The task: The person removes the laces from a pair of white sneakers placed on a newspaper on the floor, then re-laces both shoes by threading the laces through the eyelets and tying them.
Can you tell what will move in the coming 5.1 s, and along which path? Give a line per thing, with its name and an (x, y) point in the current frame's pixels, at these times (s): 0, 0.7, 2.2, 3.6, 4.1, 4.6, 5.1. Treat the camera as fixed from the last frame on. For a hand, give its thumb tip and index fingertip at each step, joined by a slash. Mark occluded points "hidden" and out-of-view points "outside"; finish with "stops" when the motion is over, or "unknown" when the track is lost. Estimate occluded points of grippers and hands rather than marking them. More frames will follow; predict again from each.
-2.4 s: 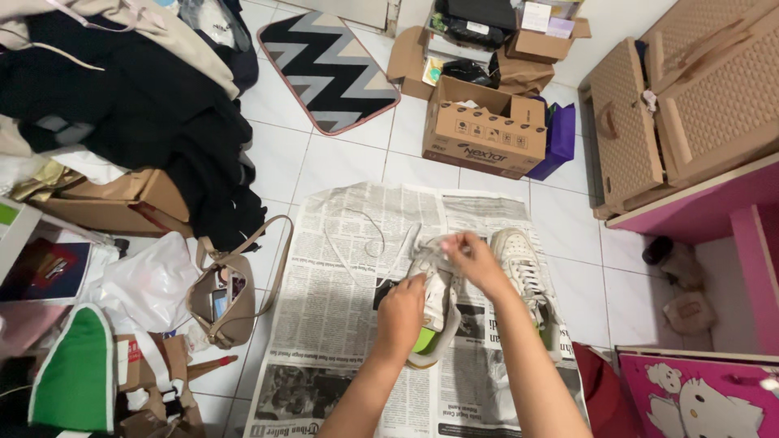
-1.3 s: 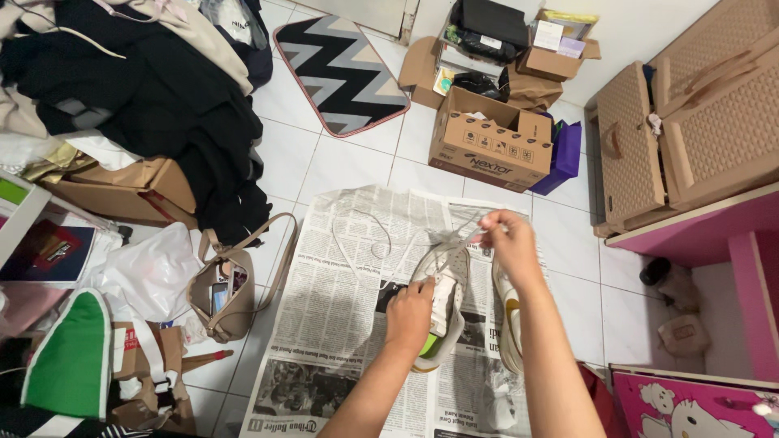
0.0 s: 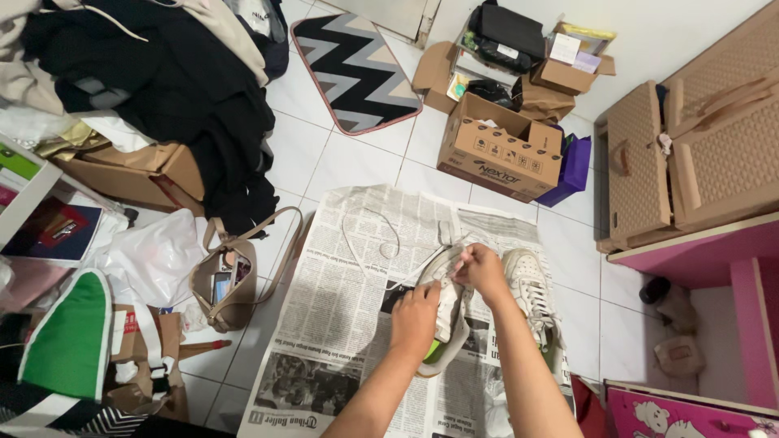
white sneaker with green insole: (446, 314) (442, 313) outside stops
white shoelace: (446, 243) (439, 246) (576, 328) (564, 307) (546, 335) (515, 338) (492, 310)
left hand: (427, 304)/(435, 283) (427, 302)/(432, 283) (415, 326)/(411, 324) (590, 304)/(602, 291) (532, 341)/(517, 326) (492, 331)/(486, 337) (459, 291)/(474, 299)
right hand: (464, 254)/(461, 260) (445, 276)/(452, 272) outside/(773, 370) (570, 334)/(533, 309) (596, 320)/(569, 328) (563, 358)/(541, 344) (562, 302)/(543, 309)

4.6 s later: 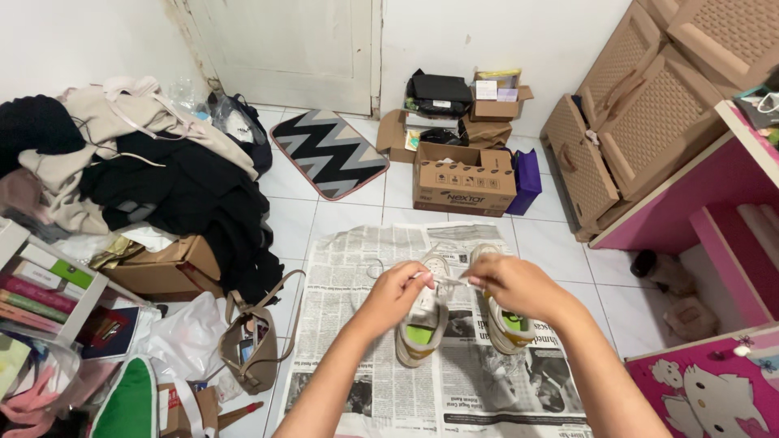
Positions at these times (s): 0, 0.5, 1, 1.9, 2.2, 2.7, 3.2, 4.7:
white shoelace: (446, 280) (427, 267) (410, 250) (420, 279) (445, 276) (431, 274) (424, 259) (434, 291)
left hand: (429, 279)/(430, 288) (407, 264)/(421, 268) (412, 246)/(432, 244) (403, 220)/(433, 228) (436, 248)/(463, 248) (430, 261)/(450, 258) (424, 242)/(448, 244) (446, 251)/(469, 263)
right hand: (478, 281)/(464, 278) (459, 239)/(455, 251) (432, 279)/(426, 255) (485, 304)/(480, 309) (451, 236)/(455, 240) (447, 229)/(455, 229) (435, 248)/(428, 227) (464, 266)/(461, 263)

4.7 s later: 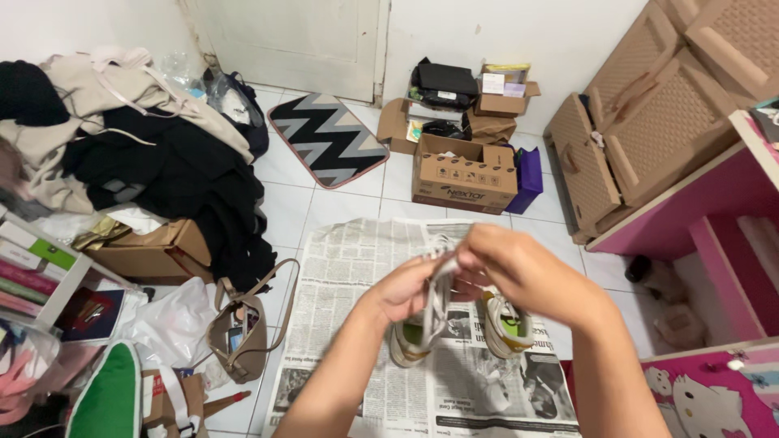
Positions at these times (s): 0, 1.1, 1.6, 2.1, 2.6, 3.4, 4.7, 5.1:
white sneaker with green insole: (415, 328) (415, 328) (415, 328) (415, 328) (415, 328) (432, 289) (394, 277) (394, 277)
white sneaker with green insole: (505, 316) (505, 316) (505, 316) (505, 316) (505, 316) (505, 316) (497, 263) (500, 298)
white shoelace: (438, 290) (413, 262) (417, 273) (435, 298) (435, 279) (473, 315) (397, 274) (397, 274)
left hand: (451, 249)/(473, 263) (398, 235)/(410, 216) (412, 233)/(427, 224) (432, 257)/(461, 272) (423, 268)/(443, 275) (412, 298)/(390, 278) (380, 305)/(368, 313) (374, 347)/(363, 361)
right hand: (472, 266)/(469, 263) (444, 284)/(448, 276) (471, 352)/(453, 342) (448, 260)/(457, 255) (437, 289)/(439, 273) (470, 298)/(461, 291) (505, 298)/(523, 289) (516, 326)/(515, 324)

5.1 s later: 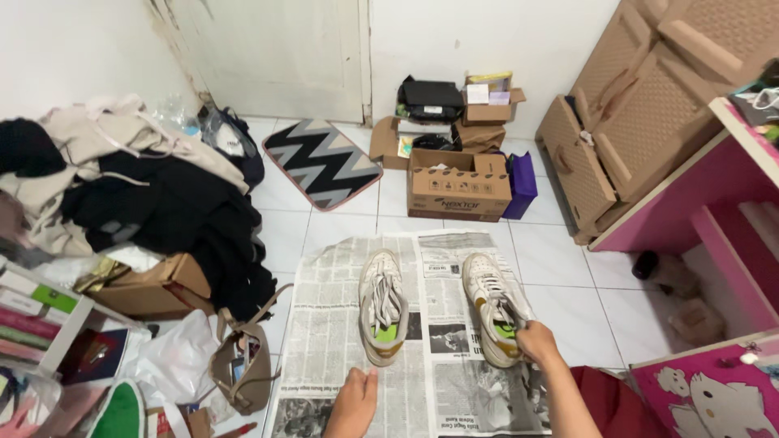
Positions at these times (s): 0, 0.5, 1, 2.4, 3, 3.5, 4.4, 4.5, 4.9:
white sneaker with green insole: (495, 308) (446, 308) (437, 303) stops
white shoelace: (494, 292) (494, 292) (446, 283) (448, 277) (426, 286) (431, 260) (431, 275) (432, 281) (421, 268)
left hand: (374, 370)/(365, 385) (403, 369)/(391, 363) (403, 370)/(401, 369) (414, 303)/(408, 307) (377, 369)/(384, 373) (427, 329)/(420, 301) (358, 356)/(373, 338) (359, 342)/(359, 322) (371, 313)/(358, 303)
right hand: (521, 334)/(520, 332) (467, 333)/(470, 335) (452, 319)/(469, 307) (446, 311)/(455, 301) (446, 304)/(451, 299) (460, 283)/(453, 267) (539, 312)/(534, 304) (513, 315)/(513, 307) (452, 333)/(463, 328)

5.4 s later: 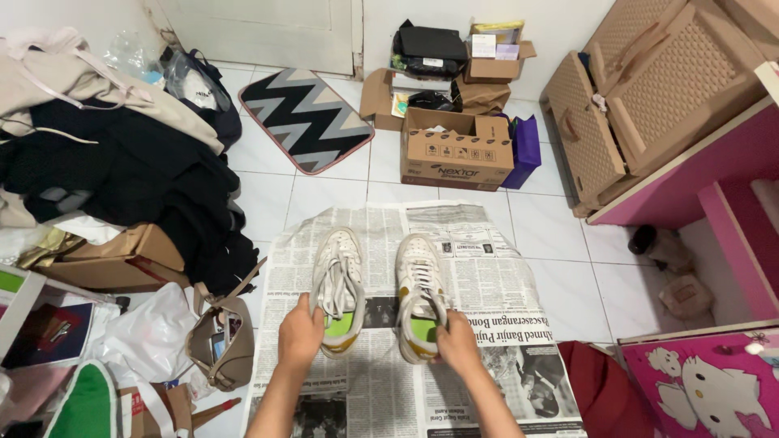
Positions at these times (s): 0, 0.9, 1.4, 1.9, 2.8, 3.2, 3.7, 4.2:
white sneaker with green insole: (337, 290) (510, 283) (502, 286) (505, 286) (496, 283) stops
white sneaker with green insole: (420, 297) (403, 298) (403, 298) (403, 298) (405, 290) stops
white shoelace: (421, 280) (421, 280) (421, 280) (422, 291) (404, 278) stops
left hand: (319, 308)/(310, 296) (493, 295)/(485, 288) (469, 317)/(463, 305) (409, 398)/(411, 403) (401, 304)/(400, 287) (414, 299)/(416, 292) (417, 308)/(412, 299) (401, 304)/(407, 303)
right hand: (442, 328)/(441, 320) (531, 356)/(520, 351) (532, 322)/(528, 322) (526, 319)/(527, 309) (445, 299)/(447, 303) (424, 303)/(435, 300) stops

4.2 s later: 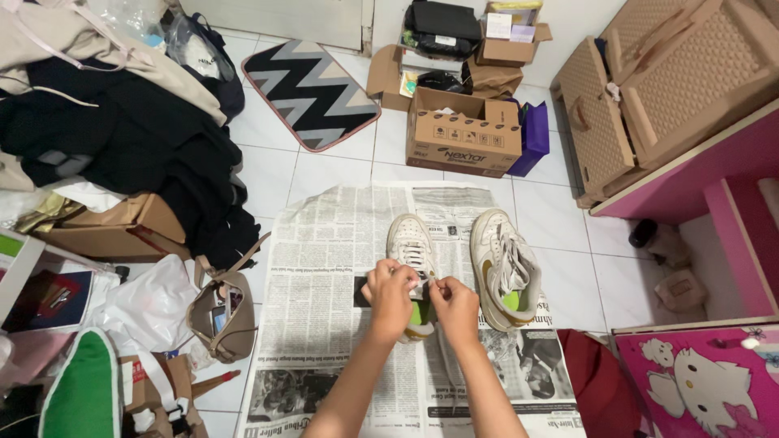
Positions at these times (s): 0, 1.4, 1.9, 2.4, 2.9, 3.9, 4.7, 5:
left hand: (406, 285)/(412, 284) (370, 309)/(366, 307) (427, 284)/(427, 277) (424, 284)/(423, 283) (374, 306)/(374, 302) (419, 288)/(420, 285) (332, 323)/(318, 307) (406, 295)/(393, 285)

